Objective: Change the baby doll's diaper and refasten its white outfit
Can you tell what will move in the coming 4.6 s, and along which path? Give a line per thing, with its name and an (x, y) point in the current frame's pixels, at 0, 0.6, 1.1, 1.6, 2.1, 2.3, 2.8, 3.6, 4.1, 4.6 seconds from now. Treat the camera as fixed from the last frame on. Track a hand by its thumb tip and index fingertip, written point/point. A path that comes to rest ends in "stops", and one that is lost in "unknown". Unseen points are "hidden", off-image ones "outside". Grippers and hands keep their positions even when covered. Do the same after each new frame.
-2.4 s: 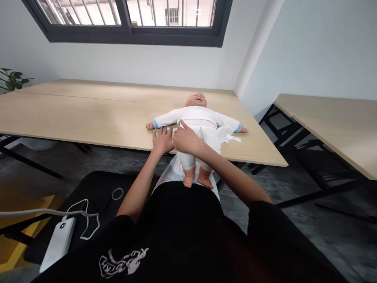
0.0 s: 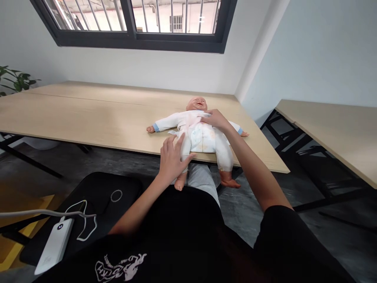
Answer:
left hand: (195, 154)/(185, 136) (200, 121)/(202, 118) (196, 115)/(198, 112) (189, 111)/(191, 111) (214, 126)/(221, 129) (215, 129)/(219, 132) (216, 125)/(216, 127) (215, 125)/(215, 125) stops
right hand: (201, 121)/(208, 121) (206, 114)/(209, 115) (201, 122)/(200, 117) (196, 119)/(196, 116) (207, 116)/(204, 110) (226, 118)/(221, 115) (223, 142)/(224, 140) (231, 145)/(238, 143) (233, 145)/(239, 147) (219, 117)/(225, 113)

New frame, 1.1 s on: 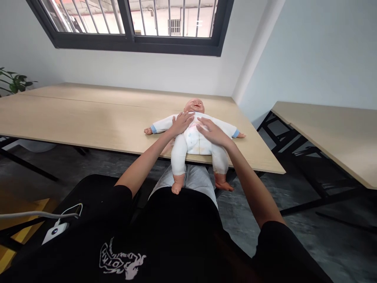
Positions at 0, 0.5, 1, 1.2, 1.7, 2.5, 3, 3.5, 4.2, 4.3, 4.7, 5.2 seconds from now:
white disposable diaper: (198, 139) (198, 140) (199, 141) (199, 142) (199, 141) (199, 141) (199, 141) (199, 142) (194, 143) (192, 143) (191, 144) (192, 139)
left hand: (193, 117)/(195, 113) (186, 113)/(187, 113) (210, 127)/(217, 130) (211, 130)/(215, 133) (212, 127)/(212, 128) (211, 127)/(211, 126) (211, 127)/(211, 126) (209, 126)/(211, 126) (202, 123)/(207, 121) (201, 123)/(206, 122) (200, 121)/(205, 122) (204, 122)/(204, 124)
right hand: (197, 124)/(196, 119) (192, 120)/(193, 117) (203, 117)/(201, 112) (222, 119)/(218, 116) (220, 143)/(220, 141) (227, 146)/(234, 144) (229, 146)/(235, 148) (214, 119)/(221, 115) (195, 125)/(195, 120) (192, 124)/(193, 120) (183, 128)/(188, 121) (180, 138)/(181, 127)

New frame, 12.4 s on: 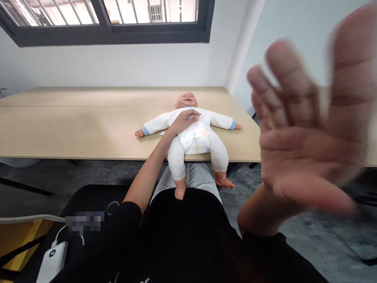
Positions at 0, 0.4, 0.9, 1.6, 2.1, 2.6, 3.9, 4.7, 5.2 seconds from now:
white disposable diaper: (194, 139) (195, 138) (195, 138) (193, 139) (192, 141) (188, 148) (191, 143) stops
left hand: (198, 116)/(200, 117) (169, 122)/(170, 124) (170, 137)/(173, 134) (163, 138)/(163, 140) (161, 134)/(154, 130) (157, 122)/(150, 125) (187, 118)/(185, 119) (184, 121)/(184, 122) (186, 128)/(189, 128)
right hand: (284, 148)/(284, 62) (212, 126)/(209, 119) (210, 129)/(206, 125) (211, 130)/(206, 126) (210, 132)/(209, 125) (167, 131)/(167, 132) (184, 125)/(186, 118) (188, 124)/(190, 120) (191, 125)/(190, 121)

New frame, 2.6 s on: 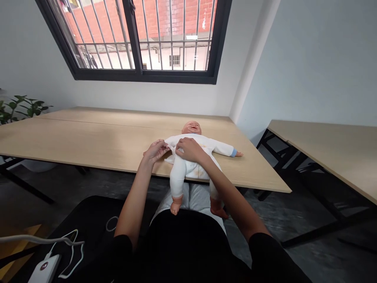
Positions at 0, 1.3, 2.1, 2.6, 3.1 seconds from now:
left hand: (169, 142)/(163, 144) (195, 141)/(193, 142) (191, 144)/(192, 144) (193, 149)/(195, 150) (200, 159)/(199, 152)
right hand: (176, 150)/(176, 151) (191, 146)/(194, 141) (195, 146)/(197, 143) (197, 148)/(197, 144) (202, 154)/(199, 149)

